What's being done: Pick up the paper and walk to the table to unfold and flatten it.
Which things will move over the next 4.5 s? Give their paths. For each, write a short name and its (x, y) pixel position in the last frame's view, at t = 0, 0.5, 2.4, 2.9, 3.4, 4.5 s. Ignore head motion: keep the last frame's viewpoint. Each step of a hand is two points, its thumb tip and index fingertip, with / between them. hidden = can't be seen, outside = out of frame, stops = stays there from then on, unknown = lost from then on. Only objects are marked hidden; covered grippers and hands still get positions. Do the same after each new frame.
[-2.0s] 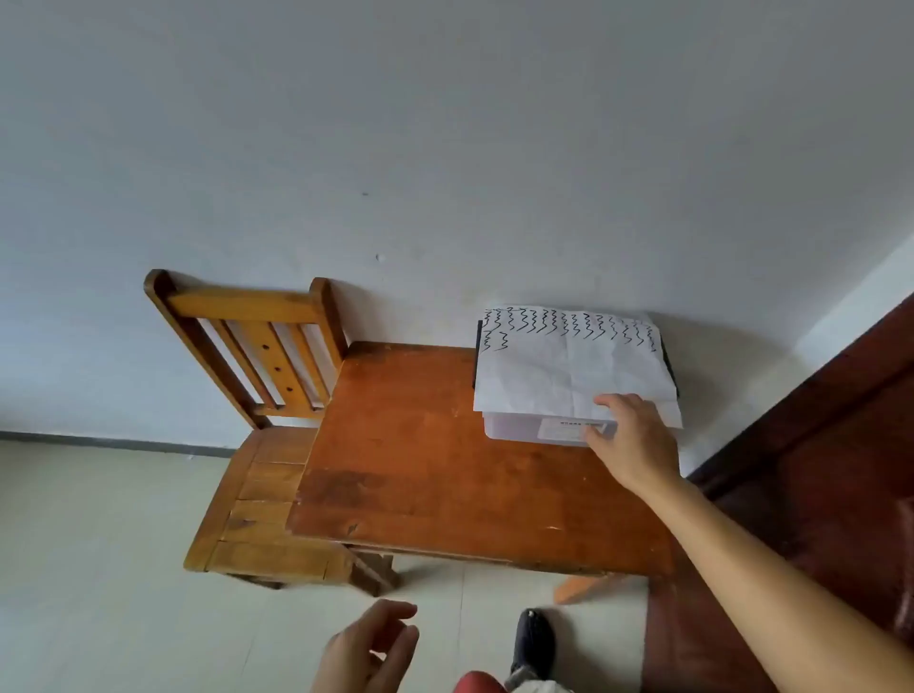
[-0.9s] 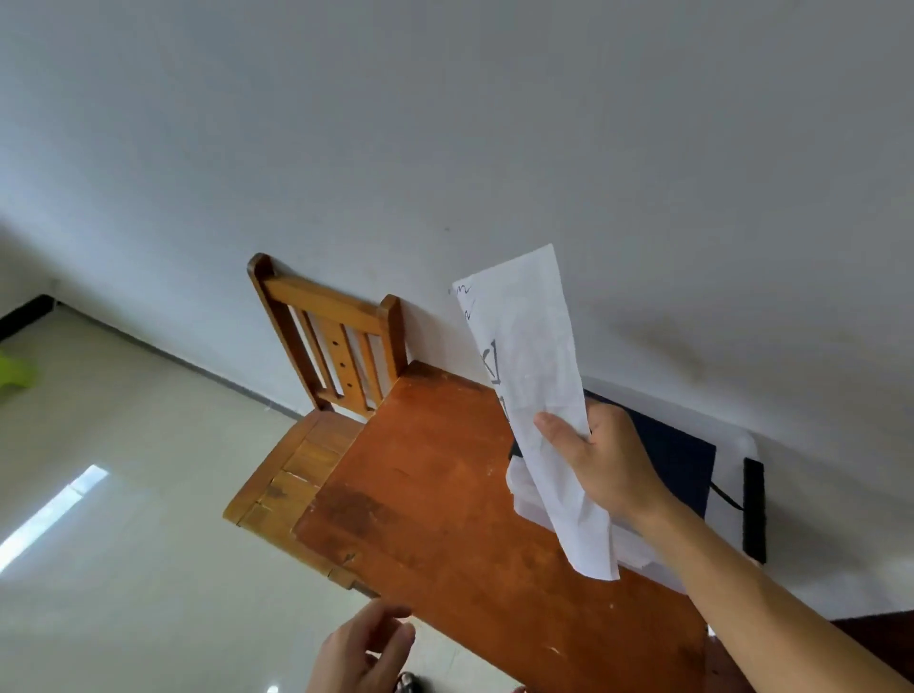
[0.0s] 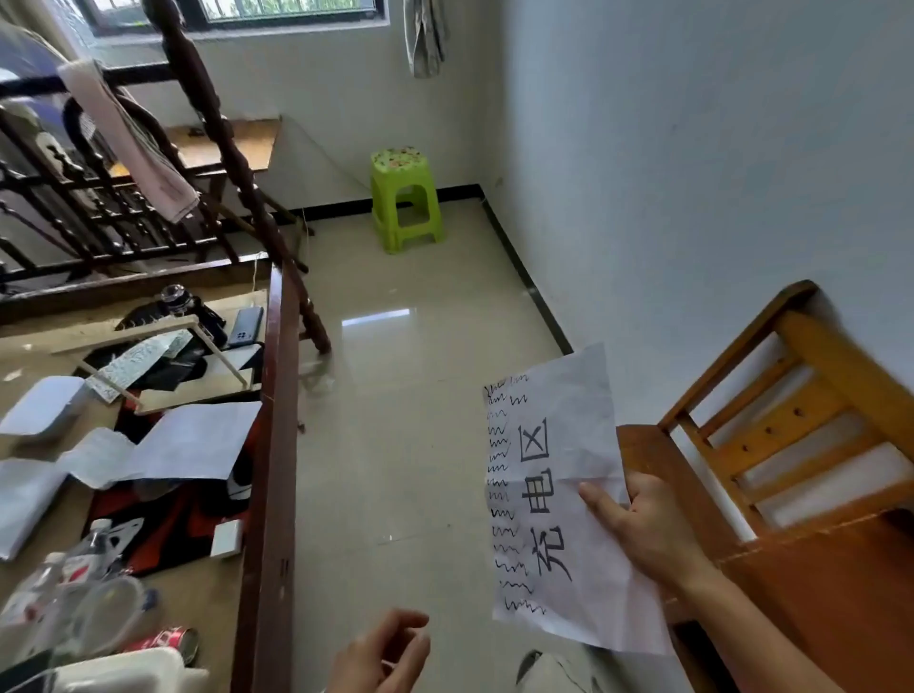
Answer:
white paper with wavy lines: (564, 500) (482, 290) (332, 60) (289, 54) (236, 54) (237, 122)
left hand: (430, 645)/(433, 638) (375, 392)/(382, 384) (292, 52)/(293, 51) (262, 66)/(263, 56) unknown
right hand: (580, 485)/(574, 494) (485, 289)/(486, 299) (338, 63)/(336, 64) (292, 57)/(296, 61) (241, 61)/(250, 68) (258, 134)/(250, 139)

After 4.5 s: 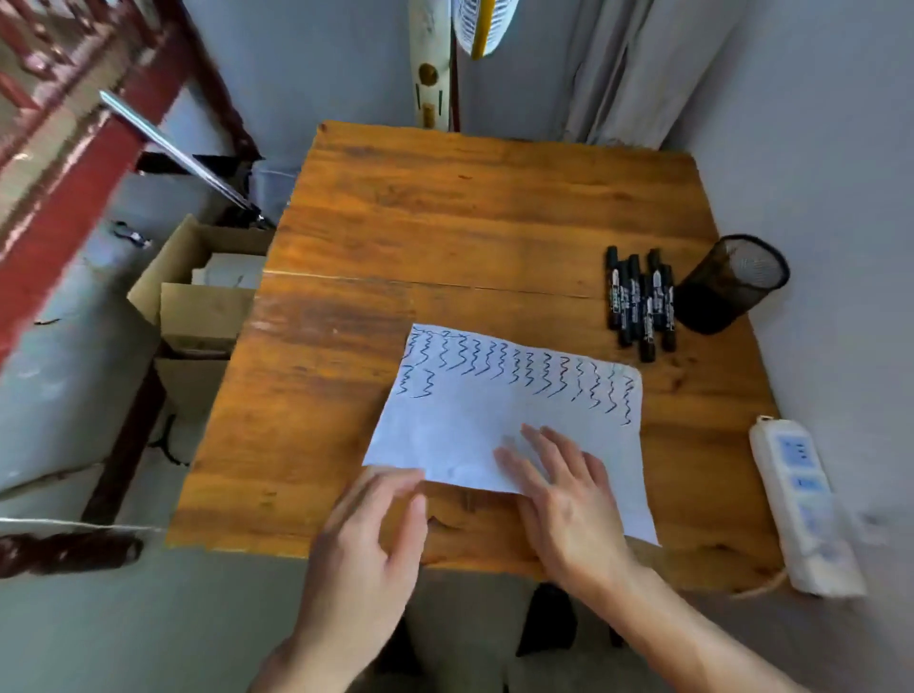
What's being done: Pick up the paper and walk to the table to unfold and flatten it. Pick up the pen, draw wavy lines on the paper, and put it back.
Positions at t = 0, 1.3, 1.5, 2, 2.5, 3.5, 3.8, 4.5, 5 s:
white paper with wavy lines: (511, 417) (520, 490) (525, 488) (519, 620) (519, 620) (519, 620) (519, 620) (532, 478) (533, 483)
black marker pen: (613, 287) (603, 293) (593, 295) (524, 483) outside outside (638, 680) (526, 421) (496, 417)
left hand: (422, 501)/(430, 485) (439, 508)/(433, 483) (439, 508)/(432, 485) (485, 529)/(457, 460) outside outside outside (449, 510)/(428, 501) (446, 511)/(426, 503)
right hand: (528, 497)/(507, 457) (595, 310)/(614, 316) (591, 315)/(608, 328) (572, 457)/(577, 496) outside outside (617, 632)/outside (511, 395)/(499, 421) (484, 396)/(476, 424)

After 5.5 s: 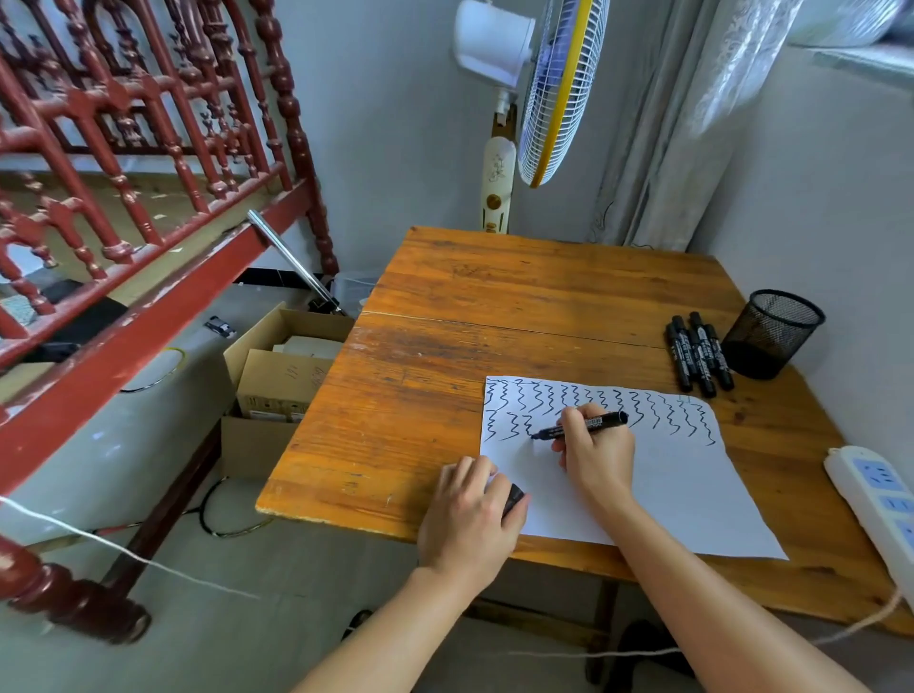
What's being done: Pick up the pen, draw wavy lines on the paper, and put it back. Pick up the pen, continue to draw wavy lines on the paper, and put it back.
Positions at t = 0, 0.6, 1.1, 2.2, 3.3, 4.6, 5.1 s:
white paper with wavy lines: (617, 463) (618, 468) (665, 501) (660, 491) (619, 458) (671, 538) (671, 538)
black marker pen: (580, 426) (642, 449) (693, 494) (794, 451) (776, 316) stops
black marker pen: (678, 357) (678, 357) (678, 357) (678, 357) (679, 354) (679, 532) (750, 594)
left hand: (526, 493)/(503, 496) (520, 484)/(505, 485) (597, 534)/(607, 491) (671, 531)/(646, 479) (569, 515)/(548, 502) (654, 619)/(618, 589) (712, 683)/outside
right hand: (566, 413)/(558, 435) (643, 417)/(618, 436) (725, 444)/(716, 508) (812, 423)/(819, 447) (678, 352)/(699, 369) (778, 511)/(783, 555) (738, 569)/(808, 619)

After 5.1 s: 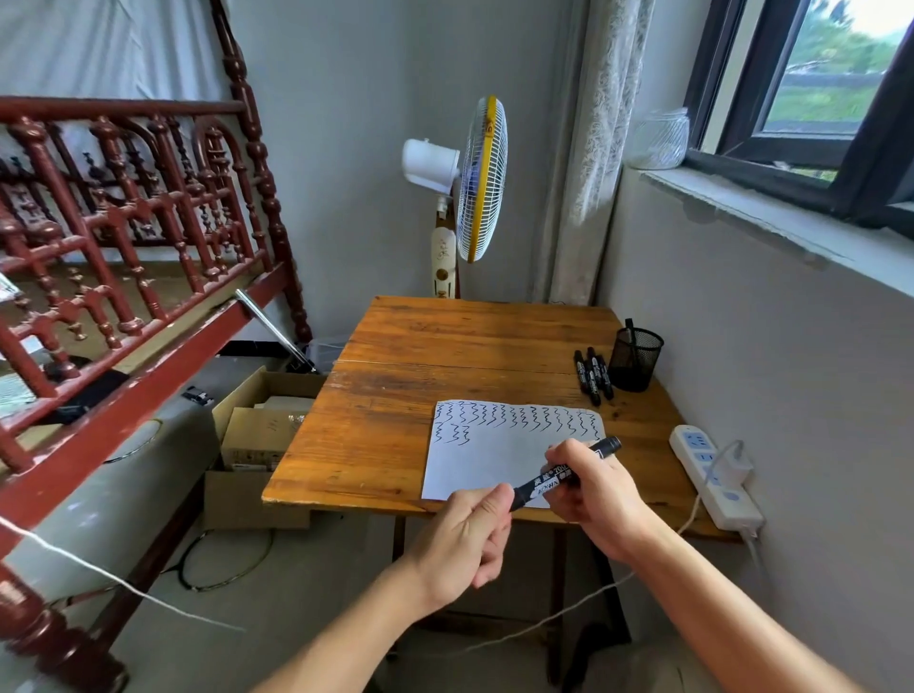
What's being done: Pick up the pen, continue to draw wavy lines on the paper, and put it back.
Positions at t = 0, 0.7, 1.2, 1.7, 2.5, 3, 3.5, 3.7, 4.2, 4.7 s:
black marker pen: (560, 473) (561, 418) (503, 419) (505, 427) (542, 402) (547, 453) (569, 479) (564, 476) (613, 373) (647, 331)
left hand: (510, 480)/(503, 533) (454, 462)/(439, 463) (453, 471)/(440, 473) (452, 469)/(442, 470) (464, 449)/(459, 447) (515, 489)/(515, 473) (535, 499)/(529, 514) (532, 509)/(517, 505) (502, 457)/(491, 450) (490, 475)/(478, 476)
right hand: (544, 453)/(568, 464) (559, 405)/(548, 417) (494, 409)/(490, 420) (498, 422)/(494, 432) (560, 380)/(543, 399) (555, 415)/(554, 431) (565, 430)/(591, 470) (558, 432)/(575, 472) (641, 376)/(635, 376) (649, 325)/(655, 332)

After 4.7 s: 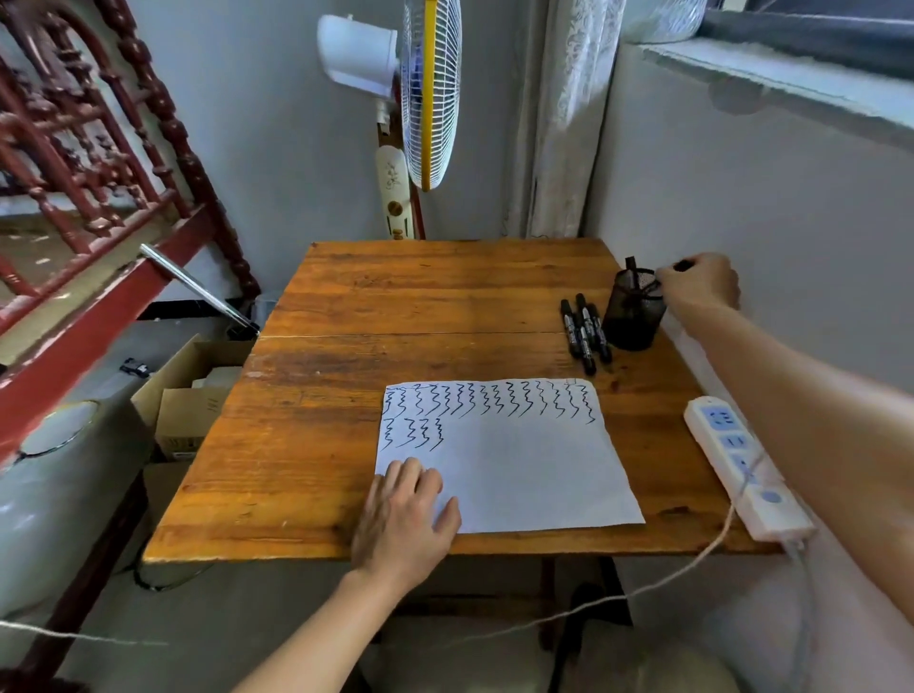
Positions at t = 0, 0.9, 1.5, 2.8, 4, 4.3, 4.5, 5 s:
white paper with wavy lines: (503, 453) (502, 452) (486, 460) (486, 460) (496, 452) (495, 452) (493, 452) (489, 466)
black marker pen: (661, 279) (640, 298) stops
black marker pen: (571, 329) (554, 329) (534, 478) (588, 506) (489, 422) (495, 422) (512, 420) (535, 556)
left hand: (456, 497)/(440, 496) (453, 500)/(435, 499) (477, 525)/(454, 476) (462, 617)/(439, 629) (431, 495)/(416, 505) (431, 494)/(416, 508) (425, 490)/(421, 493) (483, 588)/(490, 562)
right hand: (663, 268)/(669, 277) (566, 341)/(575, 348) (553, 451)/(557, 453) (582, 454)/(576, 500) (481, 413)/(482, 425) (484, 412)/(489, 425) (518, 396)/(505, 419) (555, 469)/(535, 528)

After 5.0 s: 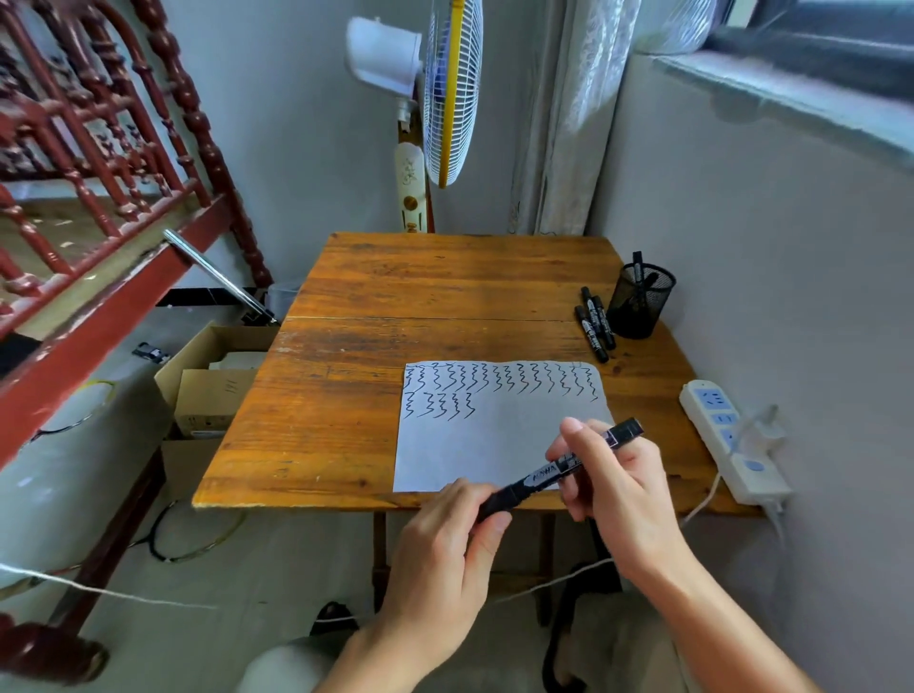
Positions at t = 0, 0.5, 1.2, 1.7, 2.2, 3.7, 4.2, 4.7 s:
white paper with wavy lines: (500, 423) (500, 423) (507, 419) (508, 417) (507, 418) (514, 443) (514, 443) (510, 424)
black marker pen: (557, 469) (623, 531) (694, 255) (663, 264) (645, 270) stops
black marker pen: (591, 334) (591, 334) (591, 334) (591, 334) (587, 329) (574, 511) (597, 484) (525, 382)
left hand: (509, 510)/(512, 494) (554, 550)/(560, 536) (503, 466)/(495, 469) (501, 476)/(492, 478) (500, 474)/(493, 474) (544, 583)/(533, 552) (533, 525)/(528, 603) (464, 461)/(446, 470)
right hand: (570, 414)/(553, 462) (613, 458)/(588, 489) (698, 253)/(691, 255) (662, 270)/(666, 275) (584, 336)/(598, 346) (567, 470)/(577, 513) (592, 438)/(605, 473) (510, 366)/(507, 382)

